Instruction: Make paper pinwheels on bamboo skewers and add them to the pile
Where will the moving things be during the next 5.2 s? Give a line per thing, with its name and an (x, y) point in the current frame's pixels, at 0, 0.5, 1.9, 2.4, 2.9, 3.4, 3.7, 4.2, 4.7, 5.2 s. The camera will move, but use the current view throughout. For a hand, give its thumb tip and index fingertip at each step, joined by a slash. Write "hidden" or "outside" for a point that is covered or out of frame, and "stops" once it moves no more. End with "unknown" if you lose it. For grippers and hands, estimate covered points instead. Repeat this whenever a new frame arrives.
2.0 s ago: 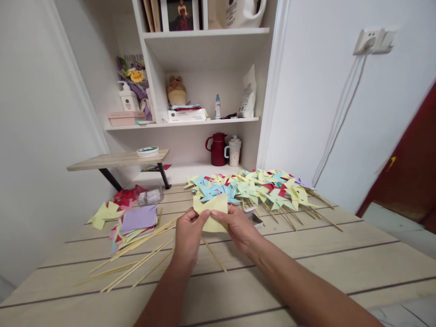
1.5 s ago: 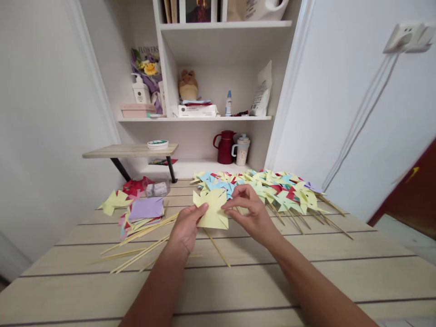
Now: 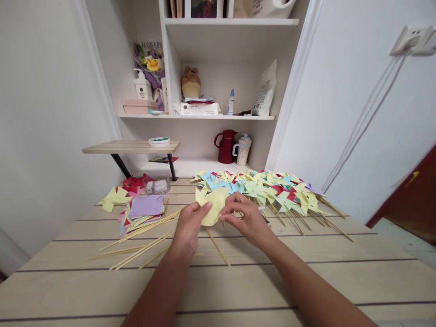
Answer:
yellow paper pinwheel: (213, 206) (216, 206) (223, 209) (223, 212) (229, 200) (223, 204) (218, 207) (215, 211) stops
left hand: (215, 203)/(214, 201) (221, 206)/(219, 206) (217, 207)/(220, 211) (222, 209)/(223, 212) (224, 204)/(215, 190) (225, 205)/(222, 200) (219, 204)/(217, 202) (214, 207)/(213, 210) (214, 206)/(214, 207) (218, 207)/(218, 208)
right hand: (219, 216)/(221, 219) (221, 211)/(224, 214) (226, 207)/(226, 195) (225, 210)/(224, 211) (232, 201)/(229, 199) (226, 207)/(229, 208) (228, 201)/(230, 201) (229, 212)/(227, 212) (227, 218)/(220, 217) (224, 217)/(222, 218)

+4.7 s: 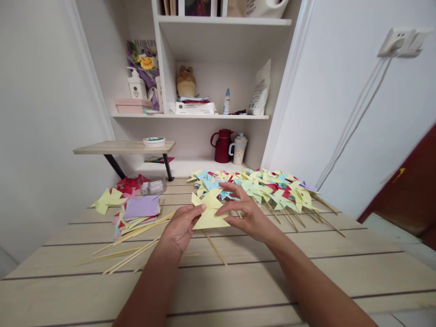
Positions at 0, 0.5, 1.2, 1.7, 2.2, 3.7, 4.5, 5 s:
yellow paper pinwheel: (210, 210) (210, 208) (212, 208) (213, 208) (214, 209) (219, 201) (218, 209) (217, 208)
left hand: (210, 206)/(211, 207) (214, 207)/(214, 208) (216, 207)/(215, 206) (218, 208)/(216, 208) (219, 209)/(217, 209) (219, 204)/(213, 197) (215, 214)/(214, 210) (216, 212)/(218, 212)
right hand: (224, 218)/(216, 217) (220, 216)/(218, 218) (220, 212)/(222, 216) (222, 214)/(224, 218) (222, 214)/(225, 219) (221, 206)/(220, 205) (222, 215)/(219, 211) (223, 216)/(221, 214)

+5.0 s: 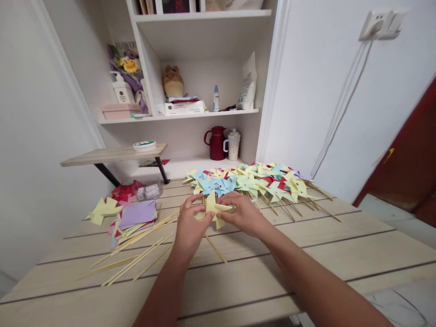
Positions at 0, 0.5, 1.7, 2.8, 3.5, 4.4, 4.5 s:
yellow paper pinwheel: (213, 208) (189, 197) (192, 193) (180, 192) (182, 191) stops
small thumbtack box: hidden hidden (250, 212) (245, 217) (246, 222) (241, 222) (243, 222)
left hand: (212, 212)/(214, 212) (191, 202)/(189, 199) (197, 199)/(192, 197) (185, 197)/(181, 197) (188, 197)/(185, 198) (191, 197)/(187, 196) (191, 197)/(188, 196)
right hand: (219, 214)/(216, 213) (227, 194)/(225, 190) (255, 205)/(246, 198) (249, 215)/(246, 215) (250, 217)/(248, 218) (245, 219)/(245, 222) (246, 218)/(246, 220)

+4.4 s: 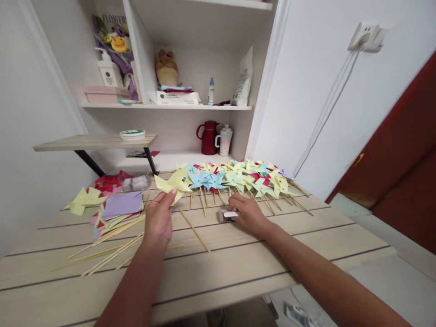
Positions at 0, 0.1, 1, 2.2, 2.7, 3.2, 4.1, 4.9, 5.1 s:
yellow paper pinwheel: (174, 184) (174, 185) (175, 185) (177, 186) (178, 187) (183, 188) (187, 190) stops
small thumbtack box: (227, 215) (228, 215) (225, 215) (236, 208) (232, 207) (218, 207) (217, 203) stops
metal thumbtack: hidden hidden hidden (215, 226) (215, 226) (215, 226) (215, 226) (229, 224) (231, 225)
left hand: (179, 190)/(176, 188) (179, 190)/(176, 189) (180, 190)/(177, 187) (182, 191)/(180, 190) (183, 191)/(180, 188) (186, 194)/(185, 190) (189, 195)/(189, 192) stops
right hand: (231, 212)/(231, 215) (231, 211)/(231, 213) (229, 215)/(228, 219) (234, 203)/(238, 206) (237, 200)/(241, 207) (220, 196)/(229, 205) (220, 224)/(216, 225) (233, 223)/(233, 228) (233, 219)/(233, 224)

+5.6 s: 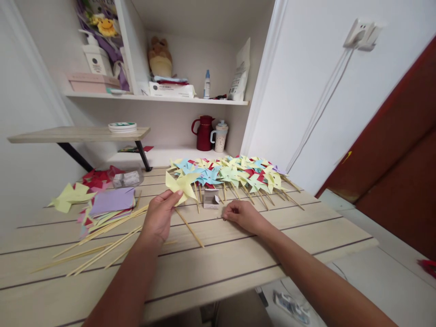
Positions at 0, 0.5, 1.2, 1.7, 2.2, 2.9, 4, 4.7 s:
metal thumbtack: (223, 218) (225, 221) (227, 223) (225, 224) (222, 218) (225, 217) (214, 232) (219, 237)
right hand: (226, 215)/(225, 220) (227, 216)/(226, 222) (227, 214)/(228, 219) (227, 223)/(228, 225) (226, 219)/(222, 222) (229, 217)/(227, 218) (216, 231)/(213, 229) (222, 239)/(224, 239)

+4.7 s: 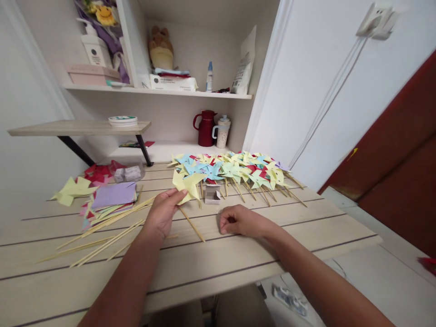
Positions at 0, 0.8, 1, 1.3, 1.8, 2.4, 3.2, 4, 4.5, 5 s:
metal thumbtack: (221, 232) (221, 231) (221, 231) (221, 231) (222, 232) (222, 233) (210, 195) (198, 193) stops
right hand: (223, 233)/(225, 234) (221, 225)/(224, 226) (221, 224)/(225, 225) (225, 226)/(223, 224) (222, 234)/(221, 231) (222, 234)/(223, 233) (210, 195)/(213, 196) (197, 193)/(200, 194) stops

